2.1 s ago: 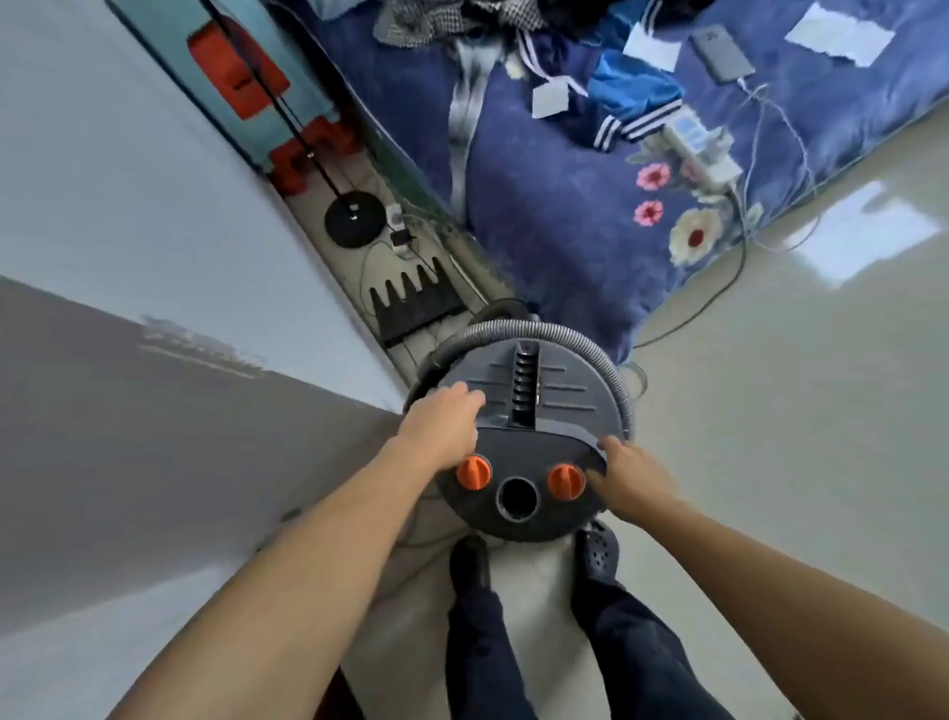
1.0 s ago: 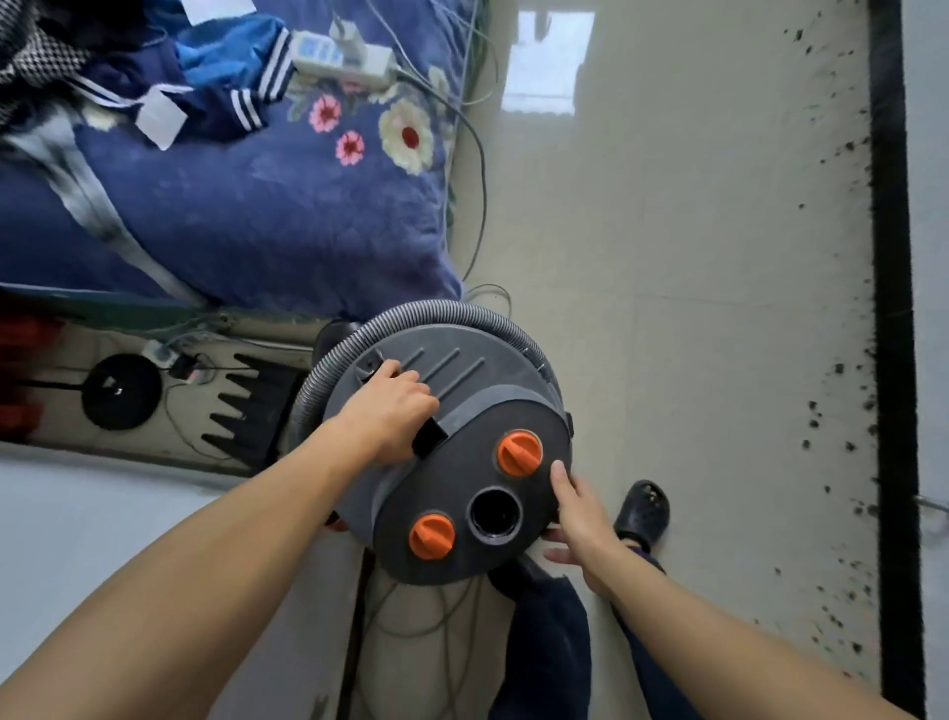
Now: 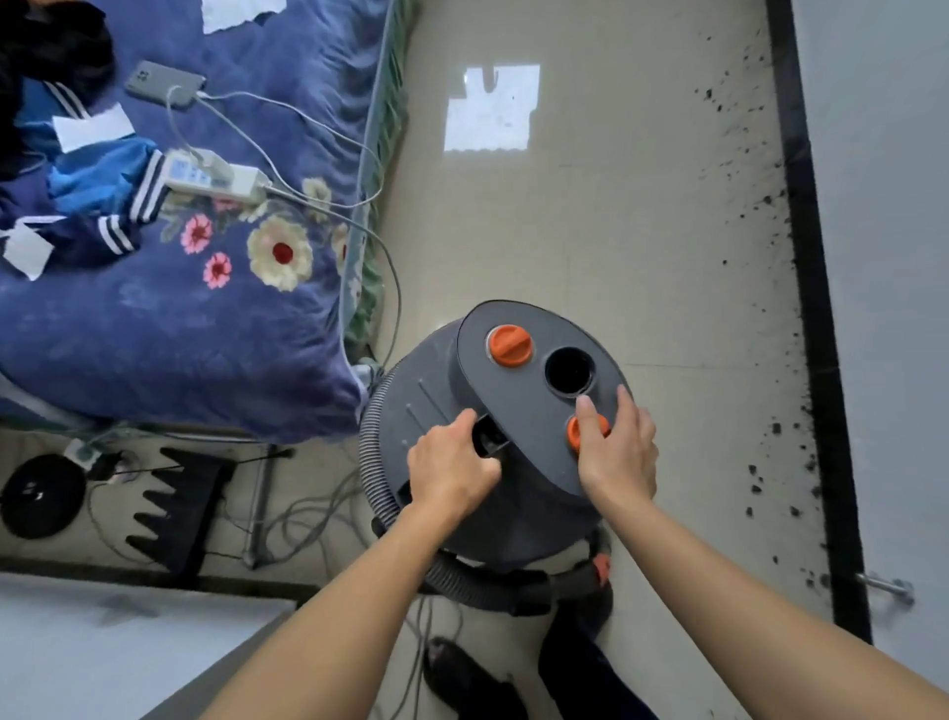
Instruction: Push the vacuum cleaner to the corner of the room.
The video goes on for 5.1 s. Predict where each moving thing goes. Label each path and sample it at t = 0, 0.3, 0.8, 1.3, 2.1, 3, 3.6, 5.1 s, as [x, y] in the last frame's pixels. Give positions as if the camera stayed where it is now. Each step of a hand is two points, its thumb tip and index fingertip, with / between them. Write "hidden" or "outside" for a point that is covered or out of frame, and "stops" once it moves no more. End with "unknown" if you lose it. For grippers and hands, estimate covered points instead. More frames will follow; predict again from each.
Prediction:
grey canister vacuum cleaner: [501, 438] [539, 375] [575, 236] [610, 129] outside outside outside outside
vacuum hose with black and orange nozzle: [519, 594] [582, 508] [655, 314] [698, 160] outside outside outside outside
left hand: [487, 453]/[475, 437] [533, 394]/[503, 386] [580, 220]/[554, 224] [623, 87]/[605, 88] outside outside outside outside
right hand: [587, 395]/[626, 381] [647, 317]/[666, 302] [689, 110]/[689, 135] [749, 23]/[733, 41] outside outside outside outside

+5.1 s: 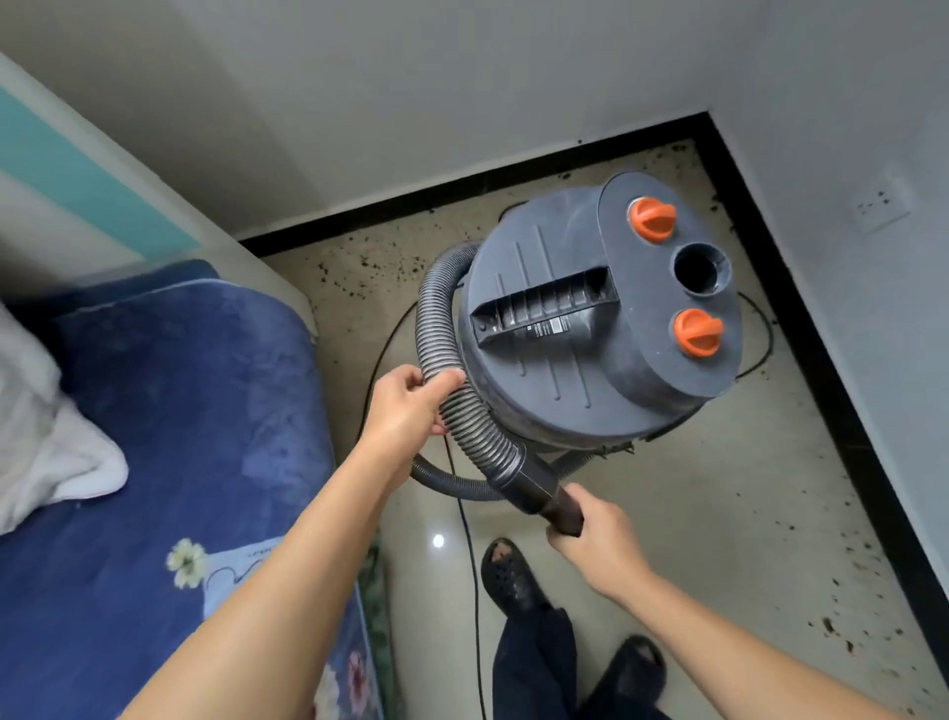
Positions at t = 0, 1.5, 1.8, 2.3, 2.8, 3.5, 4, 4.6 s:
vacuum hose with black and orange nozzle: [526, 482] [842, 710] outside outside outside [702, 630] [693, 547] [693, 547]
left hand: [460, 371]/[446, 385] outside outside outside outside [669, 679]/[666, 671] outside [625, 477]/[590, 456]
right hand: [550, 537]/[559, 521] outside/[943, 651] outside outside outside [721, 655]/[720, 661] outside [871, 477]/[861, 467]

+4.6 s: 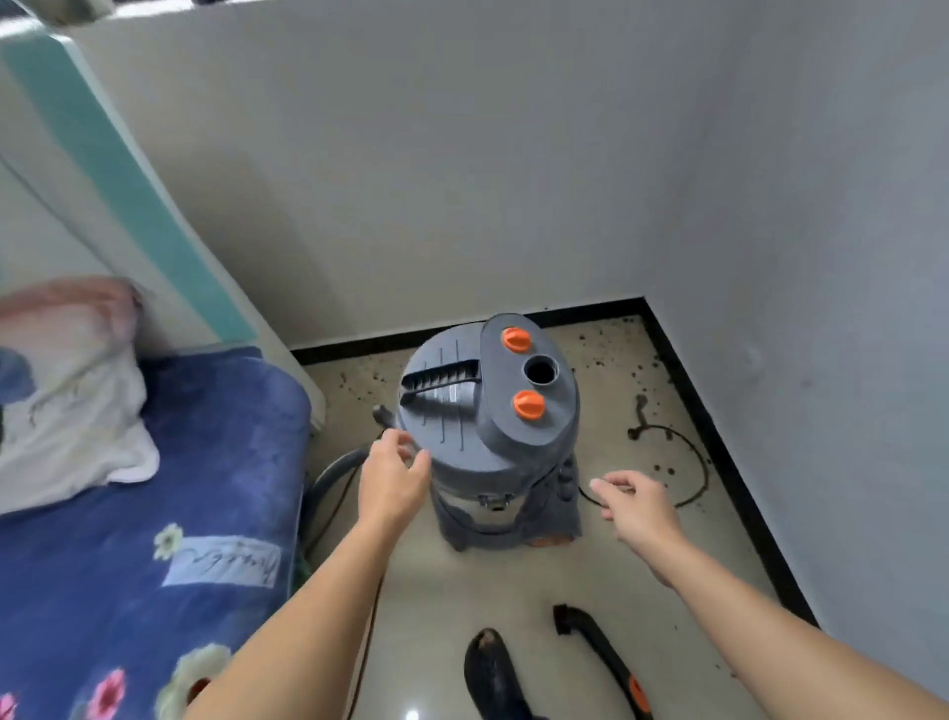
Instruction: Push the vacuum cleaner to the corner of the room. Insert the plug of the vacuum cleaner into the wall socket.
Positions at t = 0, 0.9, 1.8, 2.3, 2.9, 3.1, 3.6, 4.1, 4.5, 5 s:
grey canister vacuum cleaner: [489, 419] [448, 489] [375, 708] [286, 712] stops
black power cord with plug: [636, 432] [636, 432] [636, 432] [636, 432] [636, 432] [636, 432] [653, 401] [730, 343] [731, 349] [733, 353]
left hand: [426, 448]/[415, 440] [383, 464]/[377, 455] [334, 688]/[309, 686] [506, 396]/[488, 395] [621, 409]/[612, 411] [607, 430]/[599, 431] [611, 437]/[604, 438] [675, 379]/[686, 384] [648, 377]/[644, 383] [638, 372]/[636, 377]
right hand: [591, 482]/[600, 485] [496, 386]/[517, 389] [395, 551]/[416, 528] [615, 425]/[623, 436] [682, 413]/[680, 415] [656, 423]/[650, 417] [655, 409]/[660, 408] [724, 342]/[714, 343] [720, 358]/[718, 364] [722, 364]/[719, 368]

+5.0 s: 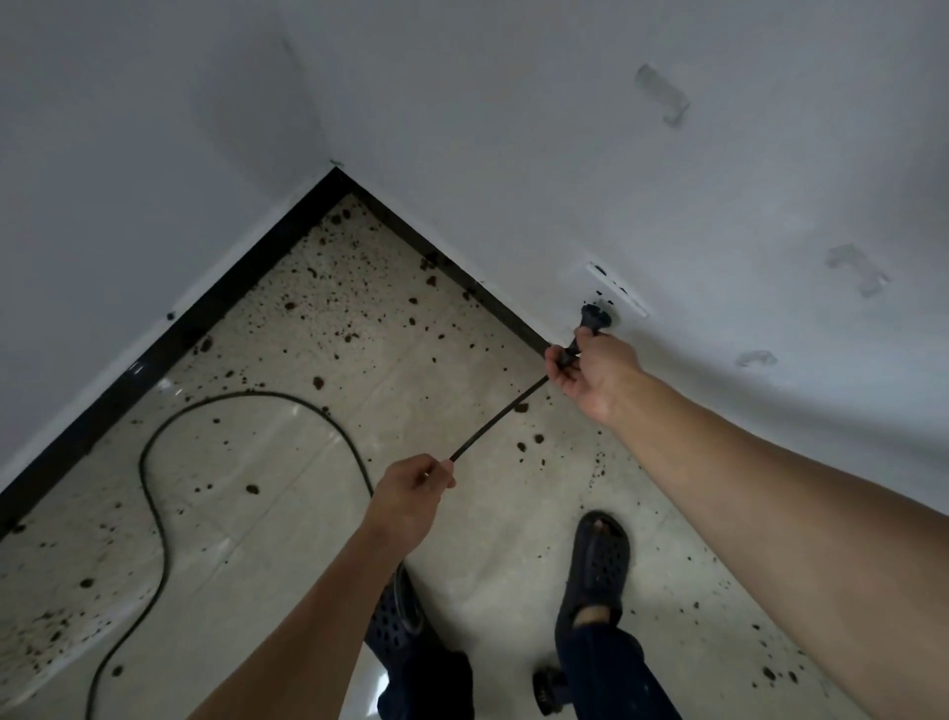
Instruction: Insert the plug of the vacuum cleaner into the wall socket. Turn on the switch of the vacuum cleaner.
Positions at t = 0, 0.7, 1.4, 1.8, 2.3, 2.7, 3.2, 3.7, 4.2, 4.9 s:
black power cord with plug: [593, 319] [591, 307] [597, 301] [598, 301] [603, 299] [597, 298] [555, 296] stops
left hand: [448, 459]/[452, 488] [430, 446]/[439, 470] [432, 440]/[442, 459] [428, 428]/[439, 444] [428, 429]/[439, 446] [423, 419]/[432, 439] [407, 456]/[403, 451] outside outside unknown
right hand: [576, 335]/[569, 333] [576, 324]/[568, 321] [588, 313]/[577, 314] [588, 315]/[578, 319] [593, 308]/[579, 315] [595, 310]/[586, 314] [612, 370]/[613, 372] [526, 596]/[527, 577] outside outside

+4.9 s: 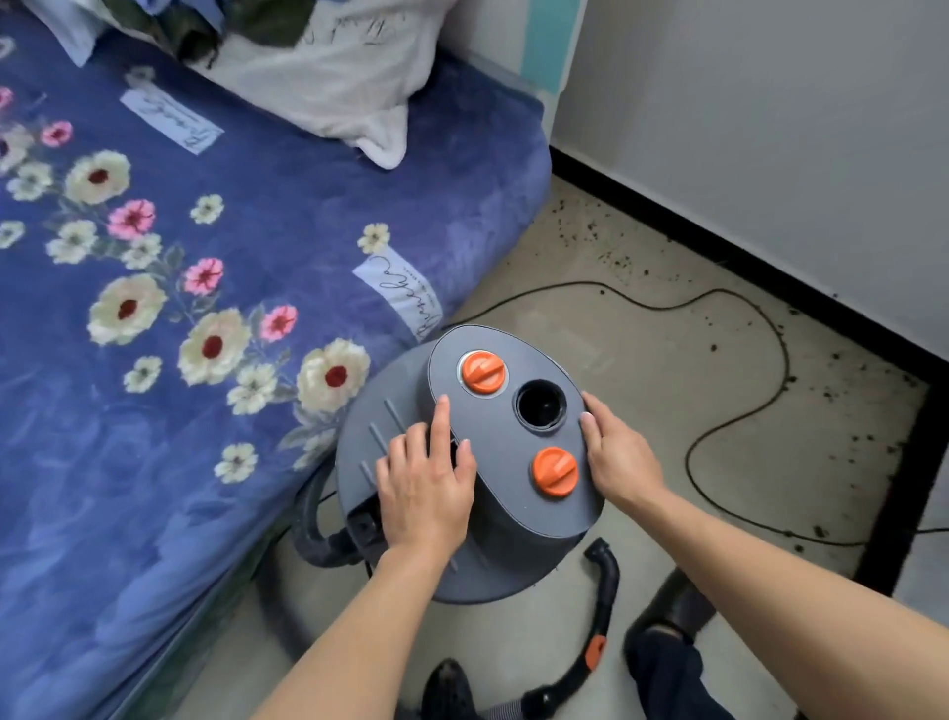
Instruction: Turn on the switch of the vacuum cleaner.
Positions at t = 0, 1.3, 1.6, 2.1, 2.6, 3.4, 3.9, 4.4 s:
grey canister vacuum cleaner: [472, 460] [489, 442] [484, 448] [488, 448] [489, 450] [488, 447] [484, 434] [465, 434]
left hand: [461, 445]/[438, 408] [486, 425]/[461, 391] [437, 457]/[423, 462] [426, 461]/[415, 481] [427, 460]/[415, 480] [425, 459]/[414, 479] [425, 461]/[413, 477] [532, 628]/[537, 594]
right hand: [586, 413]/[580, 392] [576, 439]/[608, 444] [559, 462]/[596, 456] [547, 387]/[573, 379] [489, 365]/[510, 353] [496, 343]/[527, 361] [520, 381]/[531, 362] [710, 655]/[728, 642]

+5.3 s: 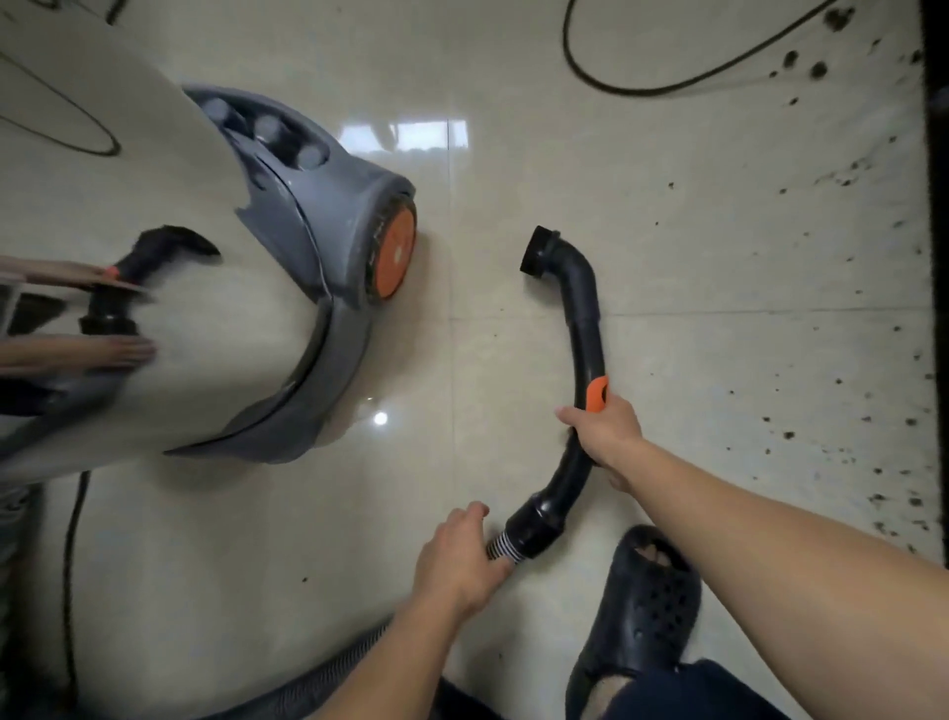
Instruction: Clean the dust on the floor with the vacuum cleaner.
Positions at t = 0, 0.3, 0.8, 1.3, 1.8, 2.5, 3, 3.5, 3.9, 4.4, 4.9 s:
vacuum hose with black and orange nozzle: [537, 523] [560, 550] hidden hidden hidden hidden hidden outside outside outside outside
left hand: [514, 552]/[485, 501] [531, 643]/[495, 610] unknown
right hand: [553, 409]/[579, 407] [616, 361]/[640, 363] unknown

